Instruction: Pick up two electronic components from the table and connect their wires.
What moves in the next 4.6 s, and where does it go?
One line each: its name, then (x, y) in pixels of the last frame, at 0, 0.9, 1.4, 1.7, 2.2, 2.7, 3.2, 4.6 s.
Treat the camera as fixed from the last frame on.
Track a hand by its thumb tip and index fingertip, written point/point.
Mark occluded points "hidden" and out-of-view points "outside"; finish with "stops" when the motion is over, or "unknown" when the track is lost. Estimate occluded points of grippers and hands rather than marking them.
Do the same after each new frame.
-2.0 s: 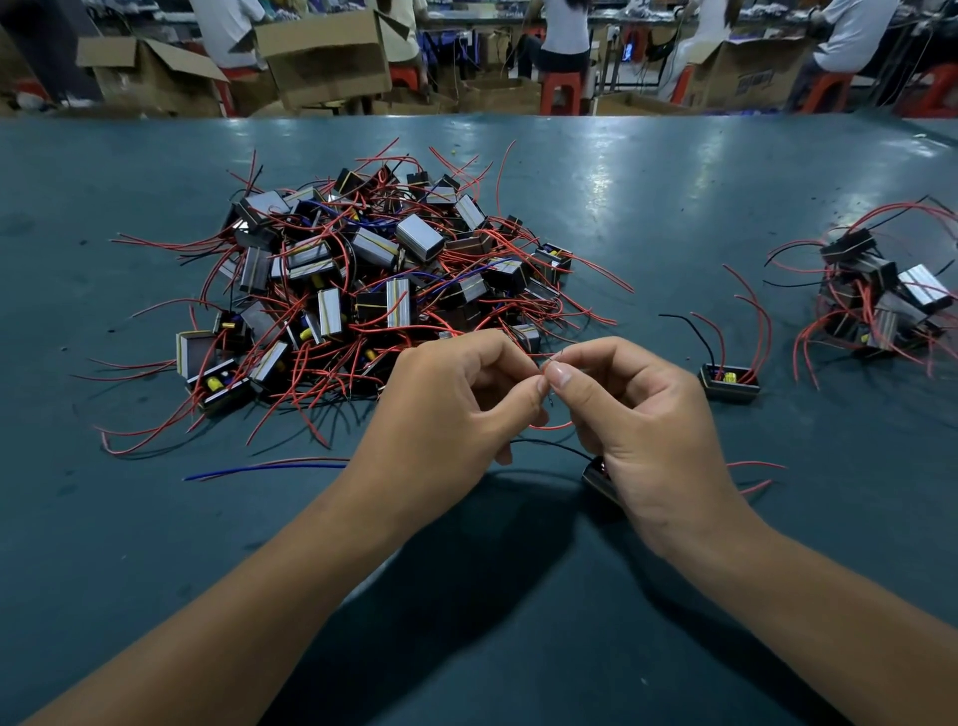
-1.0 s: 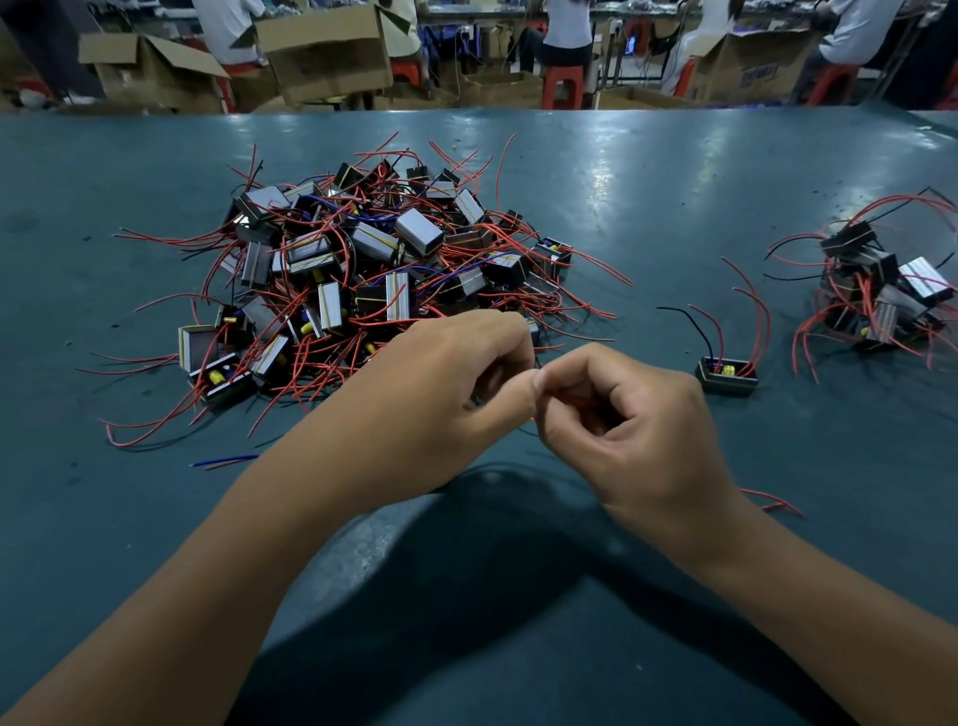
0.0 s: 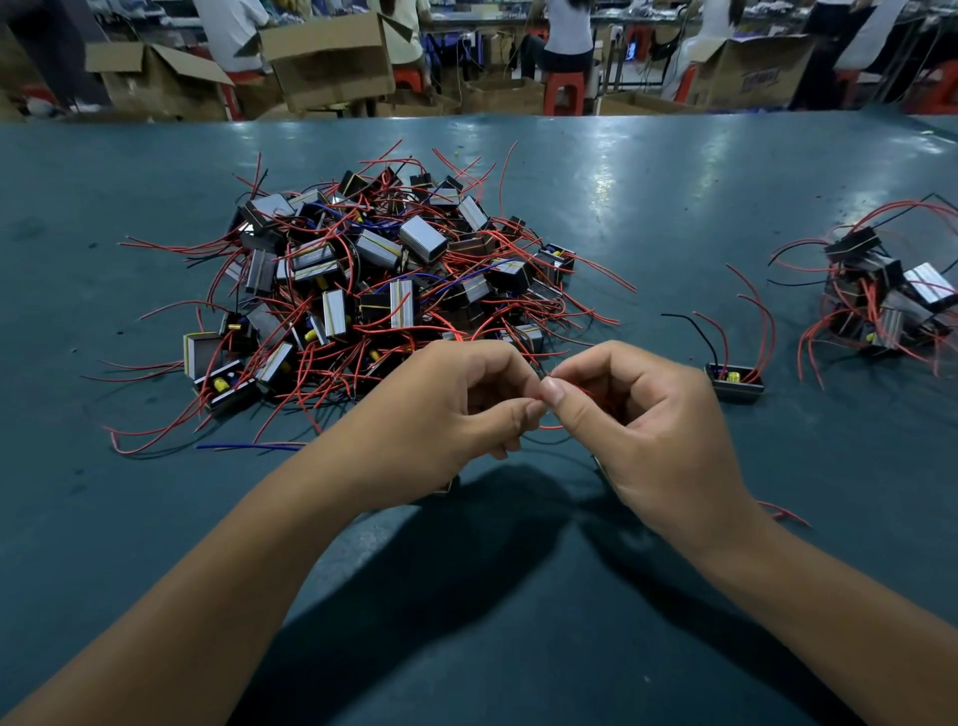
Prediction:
left hand: (539, 408)/(536, 415) (549, 374)/(533, 388) (528, 380)/(508, 424) (541, 404)/(542, 385) (549, 397)/(535, 416) (530, 396)/(525, 425) (529, 396)/(514, 433) (530, 394)/(540, 383)
right hand: (545, 385)/(548, 395) (546, 394)/(552, 400) (540, 408)/(538, 409) (544, 404)/(554, 409) (544, 416)/(543, 411) (540, 420)/(544, 420) (538, 420)/(546, 425) (546, 414)/(554, 417)

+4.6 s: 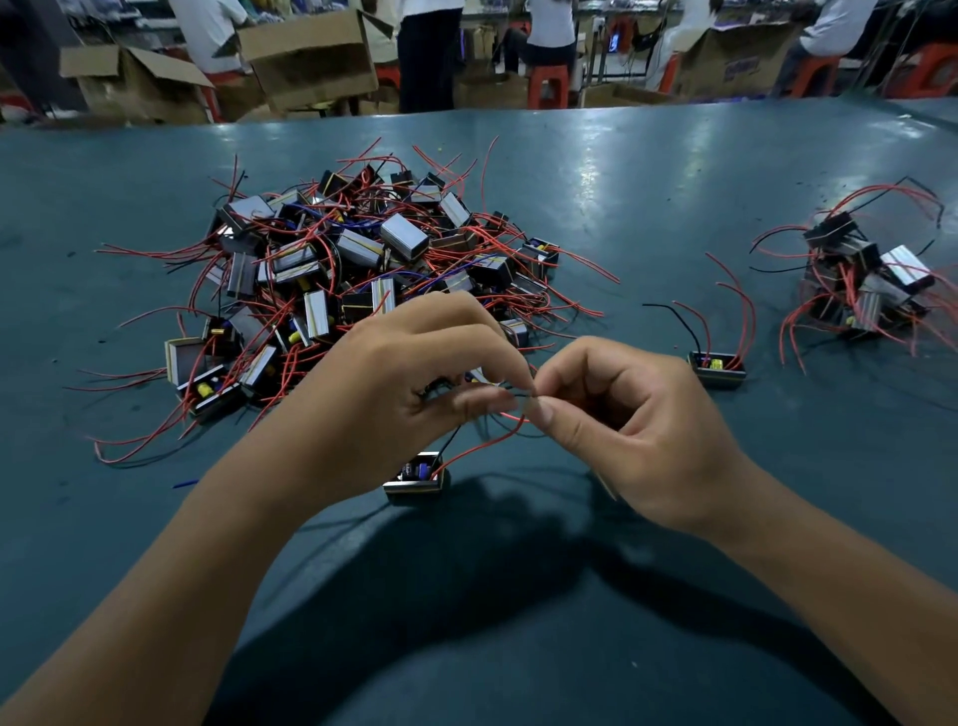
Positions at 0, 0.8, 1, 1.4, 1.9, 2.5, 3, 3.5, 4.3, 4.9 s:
black and silver module with blue, red and black wires: (415, 476) (415, 475) (417, 476) (419, 476) (418, 476) (427, 474) (427, 473) (439, 478) (434, 476) (442, 477)
left hand: (511, 389)/(520, 378) (504, 369)/(504, 397) (501, 393)/(512, 373) (512, 380)/(511, 374) (515, 385)/(506, 380) (508, 378)/(519, 363) (508, 384)/(533, 362) (518, 376)/(524, 373) (530, 388)/(512, 391) (523, 376)/(513, 394)
right hand: (527, 408)/(535, 411) (532, 397)/(543, 405) (536, 394)/(541, 398) (533, 402)/(541, 408) (531, 408)/(542, 413) (541, 388)/(547, 392) (538, 389)/(546, 392) (544, 379)/(553, 387) (536, 408)/(544, 414) (537, 392)/(535, 388)

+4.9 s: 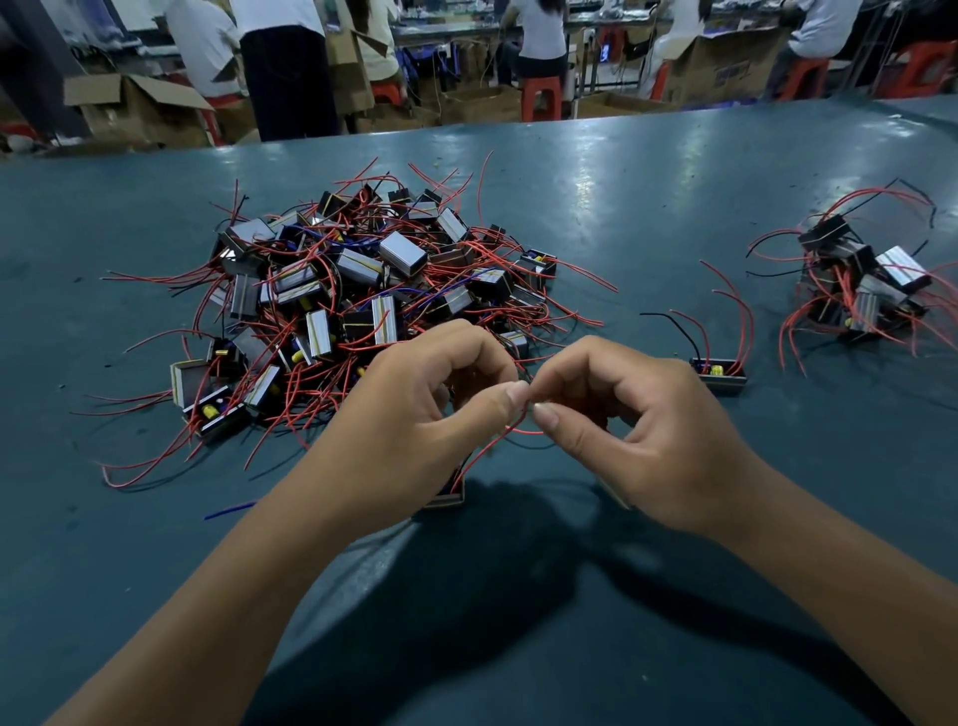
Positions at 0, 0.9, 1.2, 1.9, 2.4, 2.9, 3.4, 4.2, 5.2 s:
black and silver module with yellow part, red and black wires: (617, 493) (597, 476) (592, 490) (605, 489) (609, 480) (608, 478) (605, 479) (595, 481) (595, 473)
left hand: (522, 390)/(512, 408) (492, 392)/(514, 385) (527, 435)/(536, 414) (515, 369)/(506, 406) (503, 352)/(510, 372) (511, 359)/(515, 383) (515, 362)/(519, 389) (523, 362)/(526, 390) (528, 363)/(537, 377)
right hand: (536, 405)/(534, 401) (564, 410)/(564, 417) (536, 464)/(544, 437) (549, 382)/(548, 398) (560, 352)/(544, 363) (546, 355)/(533, 366) (547, 347)/(537, 353) (538, 356)/(535, 358) (540, 357)/(541, 359)

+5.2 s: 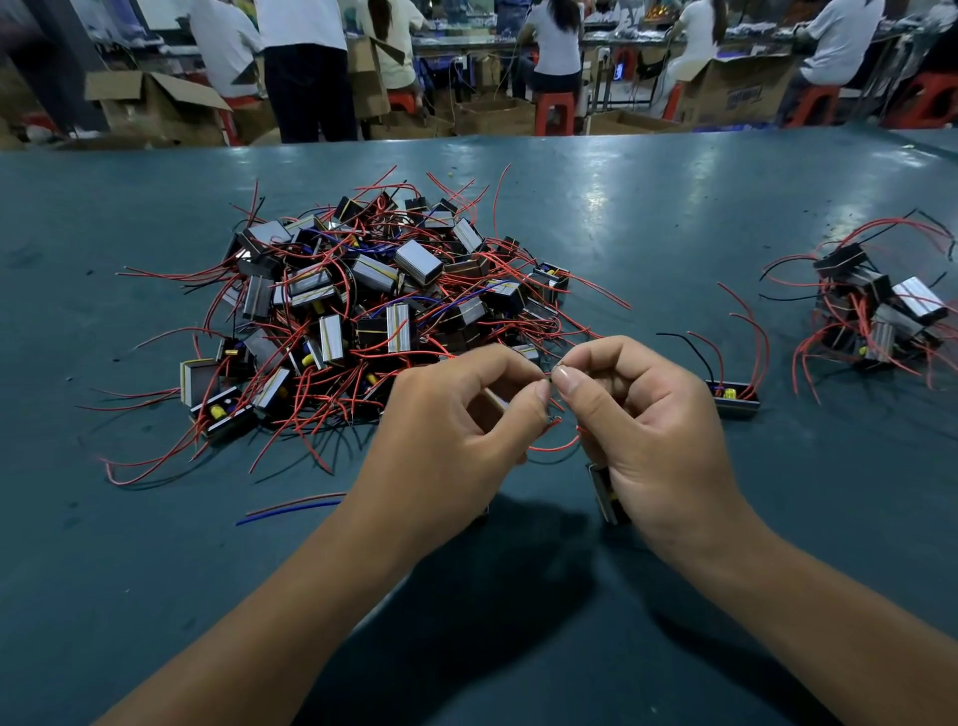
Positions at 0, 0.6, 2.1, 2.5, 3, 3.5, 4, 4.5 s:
left hand: (545, 380)/(552, 394) (531, 381)/(516, 394) (548, 396)/(543, 410) (549, 394)/(551, 408) (542, 390)/(542, 406) (552, 393)/(550, 410) (549, 394)/(550, 411) (545, 371)/(529, 381)
right hand: (558, 374)/(559, 376) (538, 405)/(542, 408) (553, 378)/(559, 380) (551, 375)/(557, 385) (573, 361)/(564, 376) (561, 370)/(566, 380) (554, 375)/(557, 380) (551, 391)/(547, 397)

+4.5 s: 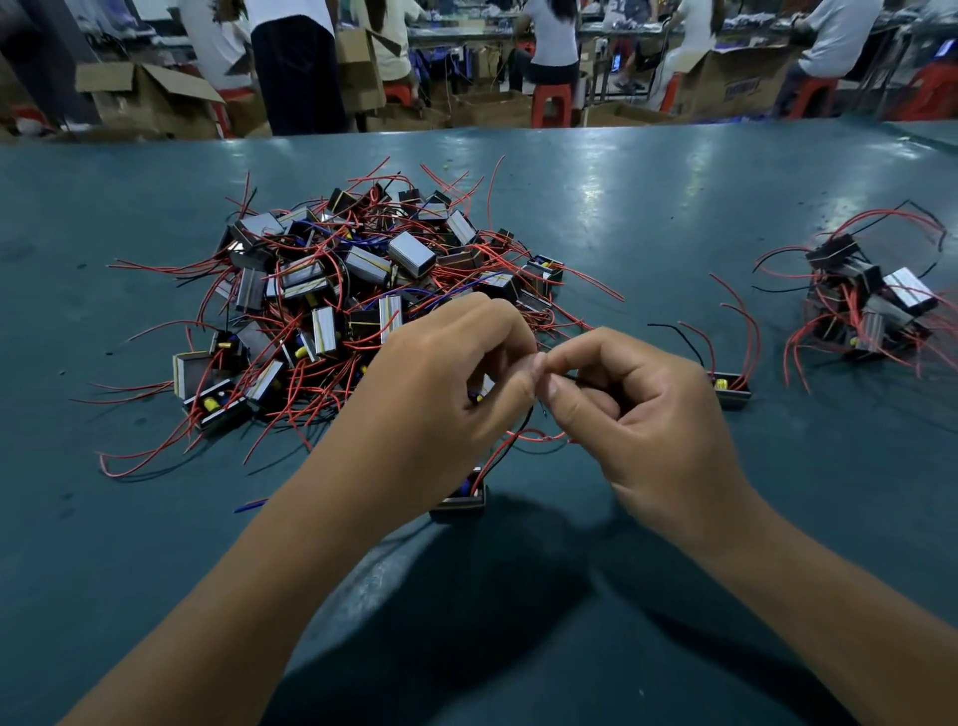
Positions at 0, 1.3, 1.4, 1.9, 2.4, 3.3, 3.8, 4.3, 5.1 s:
left hand: (536, 359)/(520, 370) (529, 387)/(516, 391) (528, 385)/(513, 392) (522, 393)/(517, 423) (531, 388)/(526, 375) (540, 387)/(527, 395) (525, 399)/(527, 384) (497, 399)/(504, 384) (534, 377)/(520, 405)
right hand: (542, 380)/(538, 385) (533, 407)/(537, 417) (533, 406)/(536, 414) (537, 401)/(537, 408) (544, 400)/(549, 409) (544, 399)/(551, 412) (542, 416)/(550, 424) (535, 420)/(542, 431) (541, 398)/(547, 408)

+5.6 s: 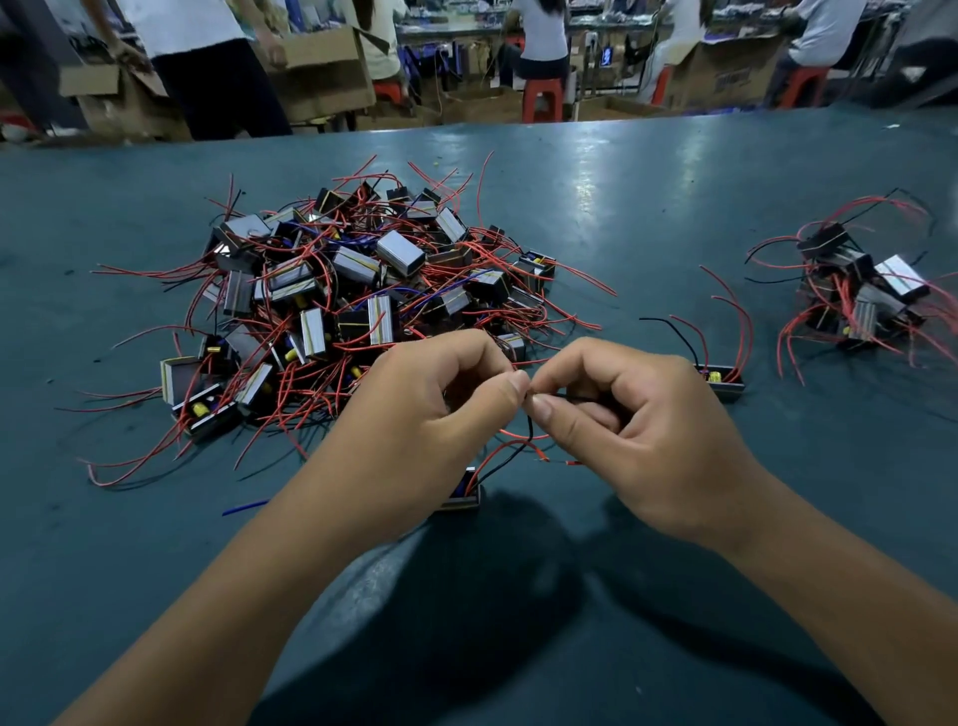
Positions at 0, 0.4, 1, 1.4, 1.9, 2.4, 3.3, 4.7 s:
black and silver module with blue, red and black wires: (457, 493) (452, 492) (447, 491) (450, 495) (450, 491) (463, 486) (531, 479) (800, 251)
black and silver module with yellow part, red and black wires: hidden hidden hidden hidden (611, 470) (605, 464) (581, 462) (819, 279)
left hand: (525, 376)/(511, 418) (523, 379)/(517, 432) (501, 357)/(499, 419) (531, 380)/(512, 427) (485, 376)/(471, 404) (489, 496)/(467, 470) (563, 469)/(520, 460) (515, 454)/(549, 468)
right hand: (530, 399)/(533, 411) (529, 408)/(528, 415) (528, 401)/(539, 413) (528, 408)/(525, 408) (557, 363)/(548, 366) (578, 492)/(611, 446) (545, 456)/(599, 451) (774, 257)/(813, 297)

